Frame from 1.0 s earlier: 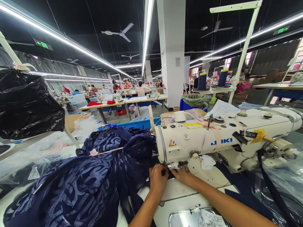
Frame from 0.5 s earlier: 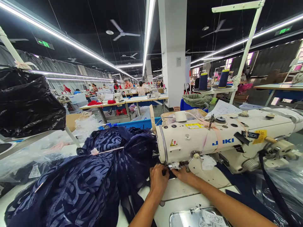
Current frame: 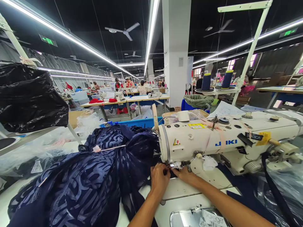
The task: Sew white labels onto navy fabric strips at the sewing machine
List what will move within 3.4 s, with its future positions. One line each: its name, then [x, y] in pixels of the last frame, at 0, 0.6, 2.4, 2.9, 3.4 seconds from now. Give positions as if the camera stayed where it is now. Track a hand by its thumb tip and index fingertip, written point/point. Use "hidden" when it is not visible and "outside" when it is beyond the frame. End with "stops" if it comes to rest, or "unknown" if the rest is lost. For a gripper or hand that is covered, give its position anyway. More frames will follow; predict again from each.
navy fabric strip with white label: [169, 172] [173, 174] hidden [176, 170] [177, 169]
black-handled scissors: hidden hidden outside outside [228, 226]
right hand: [177, 170]/[169, 168] [175, 168]/[170, 167] outside unknown

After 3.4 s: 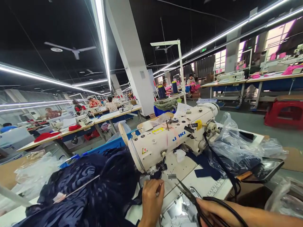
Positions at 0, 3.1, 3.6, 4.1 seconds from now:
navy fabric strip with white label: [155, 176] [153, 183] stops
left hand: [161, 183]/[165, 186] [150, 183]/[154, 182] stops

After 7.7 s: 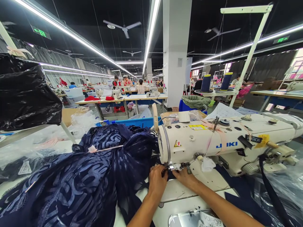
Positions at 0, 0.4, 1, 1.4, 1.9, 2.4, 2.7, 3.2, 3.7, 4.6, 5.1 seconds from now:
navy fabric strip with white label: [168, 173] [170, 173] [166, 176] [166, 176] [166, 177] [165, 179] [165, 179] [167, 177] [169, 176] [168, 179] [169, 177]
left hand: [163, 172]/[168, 172] [168, 175]/[172, 179] [159, 168]/[163, 169] [158, 166]/[165, 162] [159, 165]/[164, 162] [155, 168]/[159, 165] [154, 169]/[158, 168] [155, 170]/[159, 171] [167, 189]/[172, 184] [160, 193]/[164, 187] [161, 189]/[166, 184]
right hand: [178, 170]/[171, 169] [176, 175]/[176, 179] [174, 177]/[169, 178] [176, 178]/[172, 180] [176, 178]/[172, 180] [180, 181]/[174, 182] [179, 176]/[174, 178] [180, 176]/[176, 179] [177, 179]/[172, 178] [184, 184]/[171, 178] [184, 179]/[172, 175]

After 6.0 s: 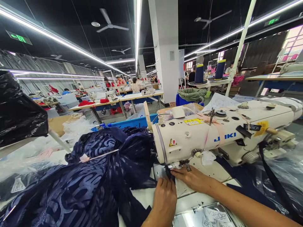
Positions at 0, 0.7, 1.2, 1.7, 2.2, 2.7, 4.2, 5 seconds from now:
navy fabric strip with white label: [169, 173] [169, 172] [169, 171] [163, 174] [168, 172] [169, 172] [166, 174] [168, 171]
left hand: [168, 186]/[171, 181] [168, 184]/[171, 181] [169, 181]/[172, 182] [149, 172]/[157, 172] [165, 175]/[167, 177] [167, 175]/[168, 180] [157, 178]/[165, 174] [160, 184]/[169, 179]
right hand: [184, 175]/[170, 173] [185, 173]/[171, 171] [179, 171]/[170, 172] [176, 183]/[171, 177] [176, 178]/[169, 176] [176, 177]/[169, 176] [179, 179]/[171, 179] [180, 179]/[171, 178]

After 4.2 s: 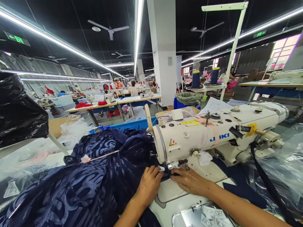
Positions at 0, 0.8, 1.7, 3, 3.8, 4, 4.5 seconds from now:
navy fabric strip with white label: [166, 174] [167, 171] [167, 171] [170, 173] [170, 173] [170, 173] [173, 172]
left hand: [157, 178]/[165, 174] [160, 184]/[169, 179] [162, 186]/[167, 173] [160, 175]/[163, 174] [161, 172]/[163, 170] stops
right hand: [179, 180]/[171, 179] [179, 179]/[171, 178] [175, 180]/[169, 171] [185, 178]/[180, 181] [184, 179]/[178, 181] [183, 180]/[176, 181] [184, 170]/[179, 172]

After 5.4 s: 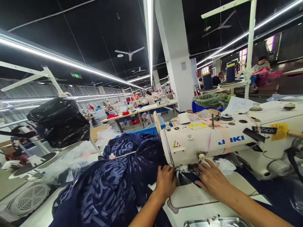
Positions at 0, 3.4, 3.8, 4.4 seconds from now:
navy fabric strip with white label: [190, 178] [191, 176] [190, 176] [189, 170]
left hand: [174, 177]/[177, 174] [172, 174]/[176, 174] [172, 174]/[175, 172] [171, 169]/[175, 167]

